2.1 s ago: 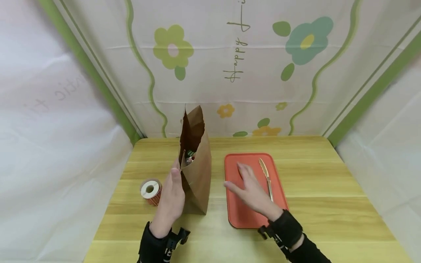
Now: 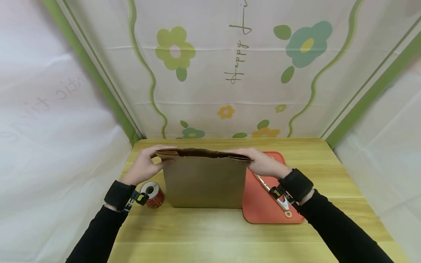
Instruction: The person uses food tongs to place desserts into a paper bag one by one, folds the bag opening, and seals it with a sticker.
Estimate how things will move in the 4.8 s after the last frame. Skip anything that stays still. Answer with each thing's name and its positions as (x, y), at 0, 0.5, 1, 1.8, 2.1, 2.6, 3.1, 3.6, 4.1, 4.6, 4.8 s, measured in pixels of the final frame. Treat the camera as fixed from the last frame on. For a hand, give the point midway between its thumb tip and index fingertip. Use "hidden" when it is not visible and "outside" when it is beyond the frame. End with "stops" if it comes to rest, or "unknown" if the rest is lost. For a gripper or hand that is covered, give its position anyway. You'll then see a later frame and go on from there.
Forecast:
brown paper bag: (205, 178) (208, 181) (207, 183) (206, 185) (206, 185) (206, 188) (210, 185) stops
left hand: (173, 158) (181, 166) (190, 167) (179, 171) (174, 170) (201, 173) (178, 174) (198, 176) (181, 176) (198, 176) (184, 176)
right hand: (234, 158) (237, 157) (223, 167) (231, 173) (236, 171) (221, 174) (241, 171) (225, 175) (235, 177) (231, 177) (238, 176)

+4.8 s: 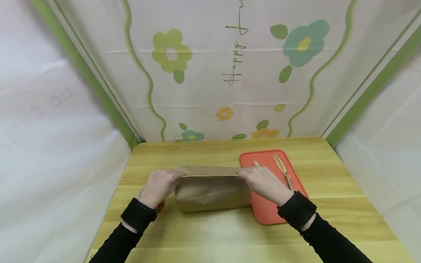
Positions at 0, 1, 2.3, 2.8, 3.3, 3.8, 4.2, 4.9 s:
brown paper bag: (212, 189) (208, 183) (205, 182) (204, 181) (212, 178) stops
roll of red stickers: (158, 205) (148, 196) (154, 192) (151, 190) (163, 197) (189, 189) (199, 184) (198, 183)
left hand: (184, 179) (149, 190) (155, 196) (152, 201) (163, 206) (194, 198) (205, 194) (203, 194)
right hand: (238, 177) (239, 164) (234, 165) (230, 165) (209, 181) (203, 187) (206, 186) (214, 183)

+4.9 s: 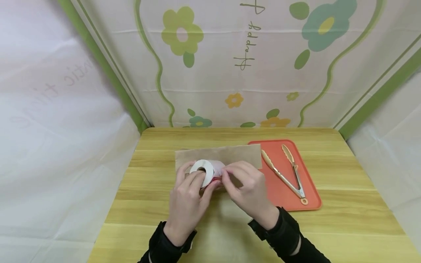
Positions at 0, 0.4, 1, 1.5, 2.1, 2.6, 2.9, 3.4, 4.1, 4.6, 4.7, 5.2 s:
roll of red stickers: (207, 173) (200, 174) (164, 168) (147, 169) (154, 171) (156, 174) stops
red rectangular sticker: (220, 175) (230, 165) (256, 162) (255, 173) (253, 178) (248, 173) (249, 169) (238, 169) (224, 173) stops
left hand: (211, 183) (200, 182) (160, 176) (146, 174) (152, 173) (155, 174) (157, 174) (167, 159) (225, 182) stops
right hand: (223, 173) (242, 166) (264, 157) (263, 166) (261, 169) (258, 167) (258, 165) (245, 165) (224, 163) stops

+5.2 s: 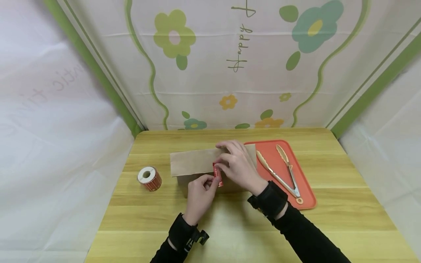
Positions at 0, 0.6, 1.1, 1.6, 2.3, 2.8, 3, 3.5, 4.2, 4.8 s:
red rectangular sticker: (218, 174) (218, 171) (216, 170) (216, 169) (215, 169) (216, 168) (216, 168) (216, 167) (216, 165) (216, 164)
left hand: (219, 182) (218, 178) (215, 174) (214, 171) (213, 172) (214, 173) (213, 172) (213, 175) (216, 186) (219, 179)
right hand: (217, 165) (219, 161) (216, 155) (215, 155) (215, 156) (215, 156) (215, 156) (214, 156) (215, 155) (220, 151)

